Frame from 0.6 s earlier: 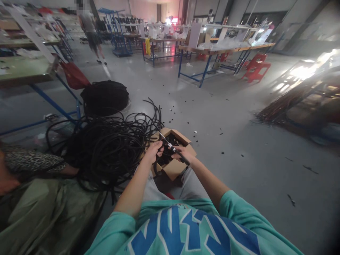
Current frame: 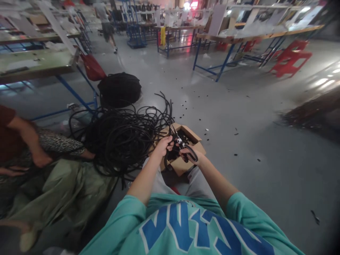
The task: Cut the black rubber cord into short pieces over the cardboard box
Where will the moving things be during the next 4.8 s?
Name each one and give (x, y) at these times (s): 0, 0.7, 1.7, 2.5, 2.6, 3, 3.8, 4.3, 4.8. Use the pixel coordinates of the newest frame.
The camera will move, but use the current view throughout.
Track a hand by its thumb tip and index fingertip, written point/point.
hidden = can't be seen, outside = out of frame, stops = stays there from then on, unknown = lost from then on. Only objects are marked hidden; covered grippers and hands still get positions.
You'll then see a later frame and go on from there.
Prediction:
black-handled scissors: (181, 143) (183, 145) (187, 145) (191, 143) (191, 143) (188, 144) (189, 145) (182, 145) (183, 144)
black rubber cord length: (169, 144) (167, 143) (176, 142) (178, 142) (179, 143) (178, 144) (179, 143) (175, 144) (173, 143)
left hand: (174, 135)/(175, 139) (172, 133)/(173, 137) (179, 134)/(180, 138) (182, 133)/(184, 138) (183, 134)/(184, 137) (180, 135)/(181, 139) (183, 136)/(182, 141) (176, 137)/(175, 142) (176, 135)/(175, 139)
right hand: (180, 152)/(176, 146) (183, 157)/(179, 148) (187, 151)/(185, 150) (191, 152)/(187, 146) (191, 152)/(188, 147) (189, 151)/(186, 149) (189, 153)/(186, 150) (185, 152)/(183, 149) (184, 153)/(180, 149)

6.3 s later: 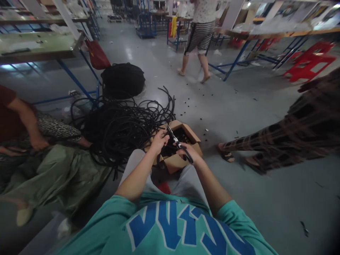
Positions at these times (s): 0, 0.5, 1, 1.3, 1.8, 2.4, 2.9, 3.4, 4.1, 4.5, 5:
black-handled scissors: (177, 142) (181, 137) (186, 154) (185, 163) (183, 167) (181, 165) (180, 163) (178, 158) (177, 140) (180, 143) (177, 152)
black rubber cord length: (166, 136) (166, 140) (164, 145) (165, 151) (164, 155) (165, 156) (164, 152) (165, 148) (166, 136) (164, 138) (164, 142)
left hand: (170, 136)/(168, 134) (169, 134)/(170, 131) (167, 140)/(168, 134) (172, 149)/(169, 147) (171, 158)/(173, 156) (173, 161)/(172, 155) (170, 155)/(171, 153) (171, 151)/(171, 147) (173, 134)/(171, 136) (170, 135)/(169, 132) (171, 146)/(167, 143)
right hand: (177, 152)/(173, 145) (178, 147)/(177, 141) (181, 164)/(180, 156) (182, 177)/(180, 160) (181, 182)/(178, 162) (180, 180)/(175, 167) (177, 178)/(173, 161) (177, 170)/(174, 161) (175, 147)/(174, 144) (177, 148)/(176, 145) (175, 163)/(173, 150)

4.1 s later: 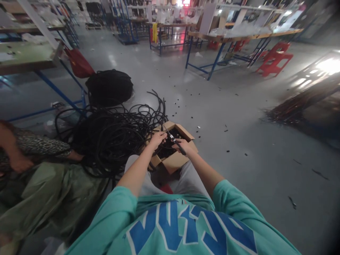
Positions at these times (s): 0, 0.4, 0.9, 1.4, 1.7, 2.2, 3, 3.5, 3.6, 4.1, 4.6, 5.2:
black-handled scissors: (173, 140) (177, 142) (175, 150) (176, 153) (176, 152) (175, 149) (179, 146) (180, 157) stops
black rubber cord length: (162, 137) (161, 140) (162, 143) (163, 145) (163, 143) (161, 142) (160, 145) (163, 147) (164, 148) (164, 148) (163, 148) (162, 144)
left hand: (169, 134)/(167, 137) (166, 135)/(165, 133) (169, 145)/(165, 143) (167, 146)/(168, 144) (167, 145)/(169, 142) (169, 142)/(167, 148) (166, 138)/(164, 133) (172, 149)/(169, 148) (173, 150)/(170, 149) (173, 152)/(168, 150) (172, 150)/(168, 150) (172, 148)/(167, 147)
right hand: (172, 146)/(171, 144) (174, 147)/(173, 144) (175, 161)/(171, 149) (176, 163)/(173, 154) (177, 163)/(173, 157) (172, 160)/(170, 151) (175, 154)/(174, 147) (179, 170)/(174, 154) (179, 170)/(175, 154) (180, 172)/(176, 154) (180, 172)/(177, 154) (179, 170)/(174, 159)

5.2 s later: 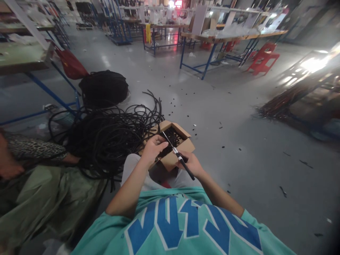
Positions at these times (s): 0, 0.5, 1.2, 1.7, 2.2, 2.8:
black-handled scissors: (176, 152) (170, 140) (173, 141) (176, 153) (178, 156) (172, 147)
left hand: (169, 143)/(164, 143) (164, 137)/(162, 135) (162, 135)/(159, 133) (170, 145)/(166, 145) (170, 149)/(166, 146) (164, 139)/(164, 139)
right hand: (177, 164)/(171, 155) (170, 150)/(167, 142) (170, 148)/(169, 143) (173, 165)/(171, 153) (176, 167)/(172, 155) (173, 156)/(169, 151)

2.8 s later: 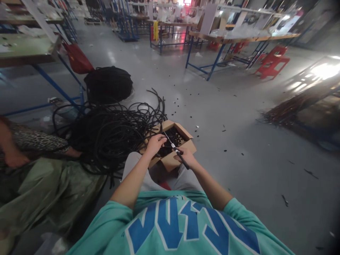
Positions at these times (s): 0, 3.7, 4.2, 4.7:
black-handled scissors: (174, 147) hidden hidden (165, 147)
black rubber cord length: (161, 137) hidden hidden (150, 165)

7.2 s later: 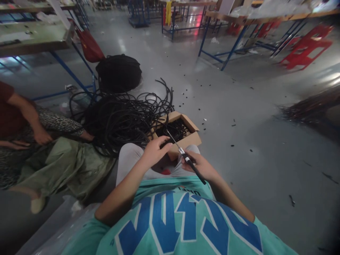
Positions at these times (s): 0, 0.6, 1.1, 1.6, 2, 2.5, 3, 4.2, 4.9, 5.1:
black-handled scissors: (183, 153) (183, 152) (182, 152) (179, 148) (179, 141) (182, 133) (184, 148) (180, 149) (179, 143) (179, 141)
black rubber cord length: (166, 141) (168, 139) (169, 140) (169, 136) (168, 129) (167, 128) (167, 134) (168, 135) (168, 130) (169, 129)
left hand: (172, 145)/(173, 141) (173, 143)/(174, 146) (174, 143)/(172, 149) (175, 138)/(173, 143) (172, 133)/(171, 132) (170, 127)/(170, 123) (173, 134)/(168, 133) (175, 141)/(171, 140) (173, 133)/(171, 134) (174, 131)/(171, 134)
right hand: (182, 167)/(176, 151) (181, 166)/(177, 147) (180, 165)/(176, 148) (179, 160)/(176, 147) (179, 151)/(175, 146) (180, 143)/(178, 138) (179, 157)/(179, 156) (177, 164)/(173, 150) (178, 155)/(174, 150) (178, 152)/(173, 143)

